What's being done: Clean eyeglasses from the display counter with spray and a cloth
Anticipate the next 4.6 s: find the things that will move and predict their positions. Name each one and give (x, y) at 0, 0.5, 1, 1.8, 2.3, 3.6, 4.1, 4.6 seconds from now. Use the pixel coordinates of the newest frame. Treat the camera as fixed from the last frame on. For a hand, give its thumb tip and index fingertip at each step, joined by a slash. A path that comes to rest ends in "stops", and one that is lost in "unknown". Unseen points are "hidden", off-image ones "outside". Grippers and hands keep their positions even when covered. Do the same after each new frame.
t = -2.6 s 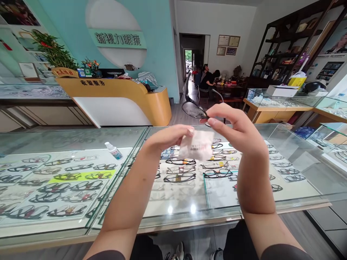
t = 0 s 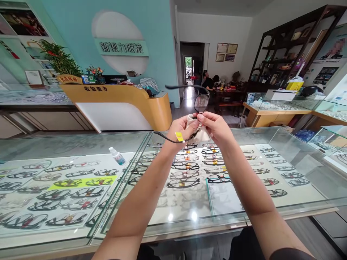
black-framed eyeglasses with yellow tag: (198, 116) (198, 116) (204, 112) (188, 130) (190, 127) (196, 120) stops
white cleaning cloth: (196, 127) (199, 128) (189, 121) (188, 118) (186, 120) (188, 120) (188, 122) (185, 121)
left hand: (204, 124)/(201, 121) (206, 127)/(203, 123) (189, 113)/(192, 114) (185, 111)/(188, 117) (188, 113)/(188, 117) (190, 115)/(184, 129) (189, 112)/(186, 125) (183, 117)/(180, 127)
right hand: (197, 115)/(197, 120) (199, 113)/(201, 119) (203, 110)/(202, 116) (187, 127)/(187, 129) (188, 122)/(190, 129) (195, 115)/(198, 125) (196, 112)/(198, 125) (196, 112)/(199, 125)

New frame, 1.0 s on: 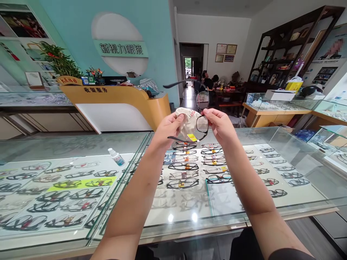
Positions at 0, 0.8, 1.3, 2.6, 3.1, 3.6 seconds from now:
black-framed eyeglasses with yellow tag: (202, 113) (187, 130) (188, 128) (194, 121) stops
left hand: (187, 114)/(191, 115) (183, 112)/(186, 118) (186, 113)/(187, 118) (188, 116)/(183, 129) (188, 113)/(185, 125) (182, 117)/(179, 127)
right hand: (202, 111)/(201, 116) (185, 128)/(186, 130) (186, 123)/(189, 130) (193, 115)/(196, 125) (194, 113)/(197, 125) (194, 113)/(198, 125)

